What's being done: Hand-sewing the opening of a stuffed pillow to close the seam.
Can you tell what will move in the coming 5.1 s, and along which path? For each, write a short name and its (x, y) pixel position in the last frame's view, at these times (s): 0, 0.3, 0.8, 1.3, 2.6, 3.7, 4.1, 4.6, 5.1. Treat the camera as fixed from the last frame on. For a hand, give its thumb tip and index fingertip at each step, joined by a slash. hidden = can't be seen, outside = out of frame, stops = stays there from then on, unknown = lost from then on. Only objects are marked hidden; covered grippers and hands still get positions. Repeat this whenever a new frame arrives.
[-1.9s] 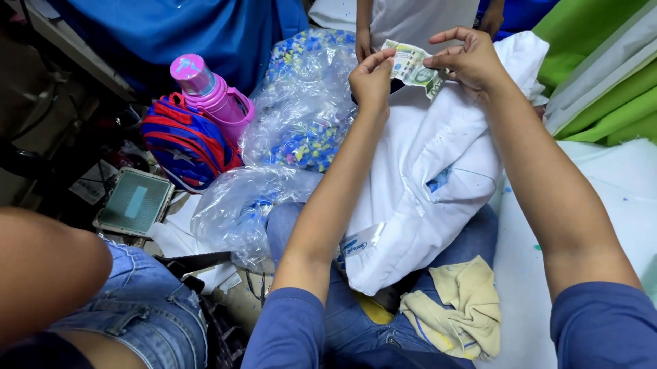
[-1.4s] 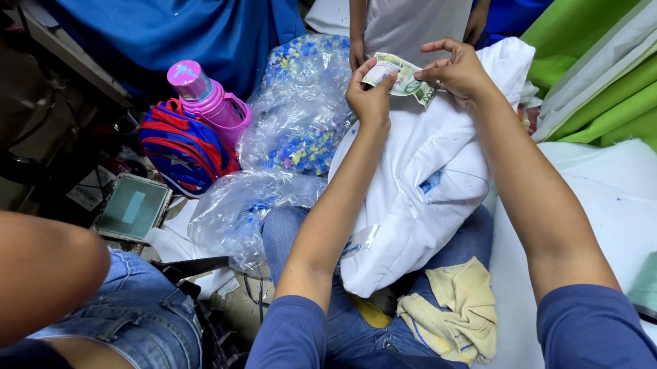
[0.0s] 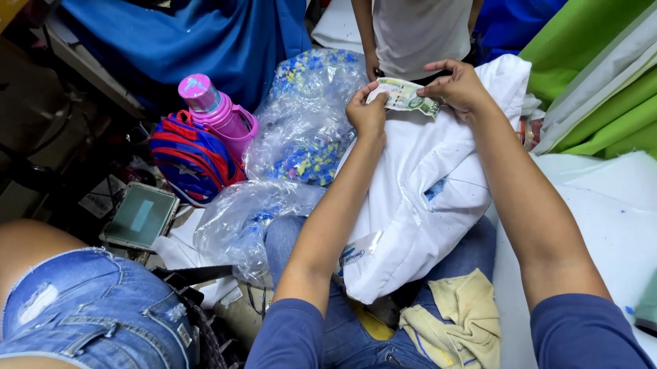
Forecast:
green and white banknote: (404, 96) (391, 89) hidden hidden hidden hidden hidden hidden hidden
white stuffed pillow: (431, 174) (431, 174) (420, 189) (436, 169) (423, 179) (426, 175) (422, 176) (422, 176) (423, 184)
sewing needle with thread: hidden hidden hidden (478, 219) (499, 229) (574, 186) (500, 193) (435, 198) (442, 220)
left hand: (386, 95)/(378, 84) (374, 87)/(371, 74) (379, 75)/(373, 65) (433, 190)/(429, 180) (410, 181)/(409, 171) (416, 186)/(413, 182) (412, 184)/(409, 179) (413, 201)/(410, 202) (427, 223)/(411, 215)
right hand: (423, 91)/(427, 69) (423, 100)/(431, 68) (448, 212)/(442, 206) (490, 227)/(480, 206) (522, 241)/(498, 228) (583, 182)/(581, 177) (600, 257)/(594, 254) (448, 204)/(448, 197) (456, 231)/(449, 218)

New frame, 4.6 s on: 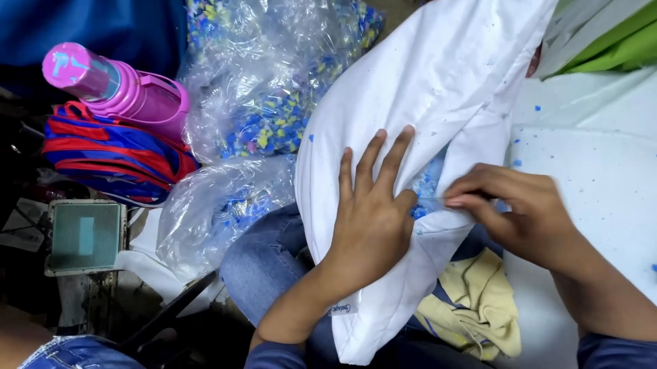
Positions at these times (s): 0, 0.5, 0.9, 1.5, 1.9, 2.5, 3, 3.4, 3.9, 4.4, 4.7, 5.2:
white stuffed pillow: (411, 149) (413, 150) (418, 146) (416, 146) (417, 146) (421, 148) (421, 149) (423, 149) (424, 150) (420, 147) (419, 150) (419, 154)
sewing needle with thread: (439, 199) (450, 216) (450, 211) (444, 206) (446, 207) (435, 203) (439, 210) (437, 211) (433, 217) (425, 213) stops
left hand: (410, 210)/(405, 212) (430, 225)/(408, 219) (427, 237)/(419, 241) (426, 238)/(418, 240) (427, 238)/(418, 240) (432, 224)/(405, 235) (391, 197)/(393, 217) (407, 212)/(399, 218) (416, 226)/(408, 228) (417, 218)/(411, 224) (416, 218)/(413, 223) (400, 218)/(393, 203)
right hand: (458, 205)/(458, 195) (470, 227)/(460, 216) (481, 221)/(468, 207) (482, 222)/(456, 204) (487, 222)/(460, 203) (458, 205)/(443, 202) (450, 211)/(441, 205) (450, 209)/(443, 208) (446, 219)/(438, 216) (438, 220)/(430, 213) (429, 218)/(423, 212) (428, 219)/(422, 213)

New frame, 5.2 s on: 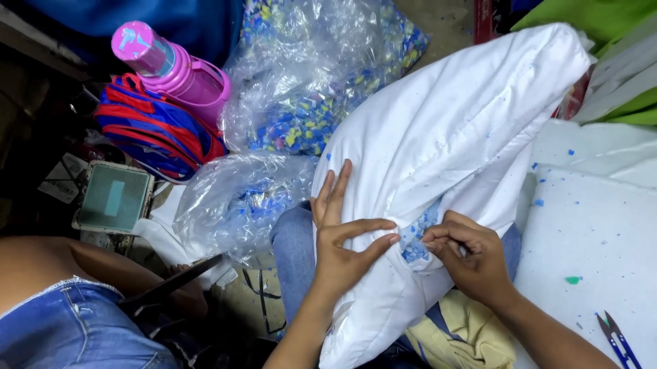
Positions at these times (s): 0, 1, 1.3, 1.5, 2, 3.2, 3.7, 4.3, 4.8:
white stuffed pillow: (426, 184) (424, 185) (425, 194) (420, 192) (422, 194) (414, 204) (418, 203) (410, 186) (413, 178)
sewing needle with thread: (421, 242) (422, 238) (421, 239) (424, 238) (420, 232) (474, 283) (610, 329) (593, 247) (436, 252)
left hand: (399, 242)/(394, 227) (407, 234)/(404, 237) (394, 230)/(394, 232) (407, 242)/(410, 233) (395, 229)/(388, 231) (416, 254)/(424, 251) (409, 258)/(434, 237) (406, 275)/(404, 266) (409, 273)/(403, 265)
right hand: (426, 248)/(422, 241) (433, 250)/(429, 241) (436, 251)/(433, 239) (439, 247)/(438, 238) (432, 238)/(427, 231) (482, 271)/(475, 273) (606, 313)/(593, 311) (574, 243)/(575, 237) (457, 259)/(444, 252)

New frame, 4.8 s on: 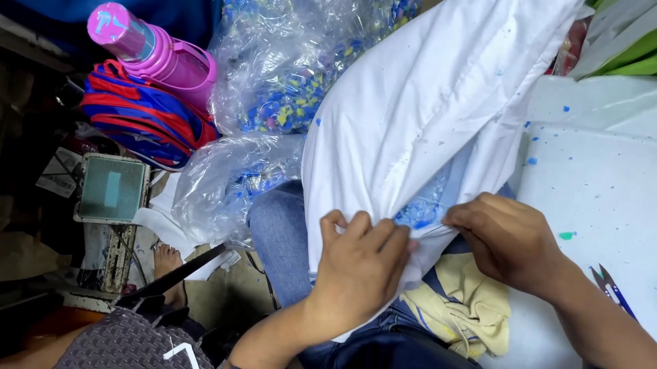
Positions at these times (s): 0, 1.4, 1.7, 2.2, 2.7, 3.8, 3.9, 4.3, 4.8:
sewing needle with thread: (441, 222) (426, 208) (421, 206) (421, 210) (415, 211) (411, 211) stops
left hand: (414, 245)/(407, 237) (410, 228)/(400, 239) (396, 215)/(396, 206) (384, 204)/(387, 220) (396, 215)/(392, 215) (383, 212)/(378, 210) (387, 214)/(380, 210) (396, 214)/(391, 209) (391, 205)/(394, 210)
right hand: (464, 229)/(450, 222) (455, 222)/(433, 205) (448, 213)/(434, 205) (438, 214)/(432, 212) (428, 217)/(422, 210) (421, 210)/(415, 214) (419, 208)/(412, 213) (417, 203)/(411, 208) (417, 202)/(414, 205)

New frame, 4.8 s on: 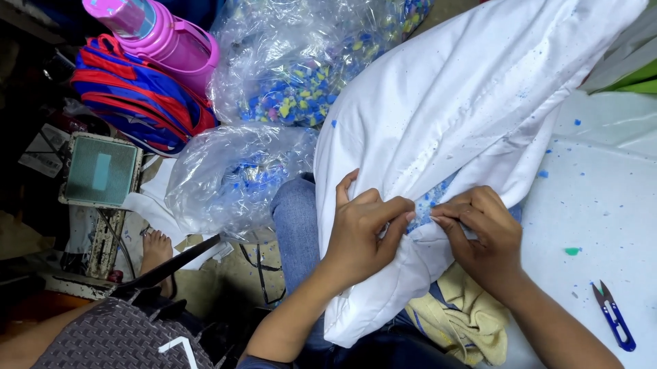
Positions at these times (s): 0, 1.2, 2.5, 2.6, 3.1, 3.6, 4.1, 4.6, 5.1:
white stuffed pillow: (439, 144) (440, 150) (438, 164) (436, 165) (436, 160) (431, 152) (434, 151) stops
sewing needle with thread: (428, 213) (417, 207) (611, 275) (614, 236) (442, 222) (445, 215) (438, 220) (435, 225) (433, 224)
left hand: (409, 211)/(411, 217) (410, 199)/(401, 198) (421, 275)/(436, 261) (421, 277)/(435, 263) (448, 241)/(407, 234) (420, 243)/(414, 238) (424, 243)/(429, 233) (391, 216)/(400, 227) (404, 224)/(395, 222)
right hand: (434, 209)/(430, 211) (430, 195)/(429, 204) (552, 257)/(562, 254) (562, 234)/(584, 227) (471, 228)/(454, 223) (480, 221)/(460, 209) (465, 229)/(450, 216) (452, 228)/(441, 221) (449, 226)/(440, 223)

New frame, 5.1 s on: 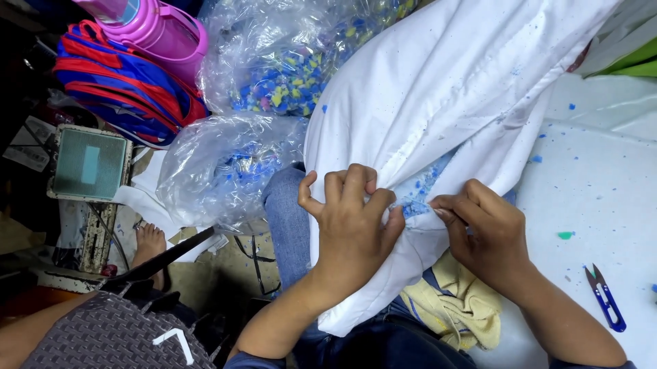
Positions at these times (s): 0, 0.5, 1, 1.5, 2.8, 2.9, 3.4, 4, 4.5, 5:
sewing needle with thread: (427, 206) (429, 206) (429, 208) (424, 206) (428, 205) (426, 205) (422, 206) (393, 221) (477, 266) (521, 265)
left hand: (399, 207)/(390, 205) (400, 208)/(394, 199) (402, 213)/(394, 206) (403, 213)/(399, 209) (408, 213)/(404, 210) (410, 215)/(405, 212) (405, 210)/(398, 196) (391, 233)/(393, 229) (421, 211)/(434, 212) (421, 217)/(423, 215)
right hand: (443, 208)/(435, 205) (443, 211)/(434, 205) (441, 214)/(432, 205) (438, 212)/(430, 203) (441, 201)/(436, 205) (437, 198)/(433, 205) (429, 198)/(426, 206) (401, 230)/(396, 226) (516, 271)/(486, 262) (557, 269)/(552, 273)

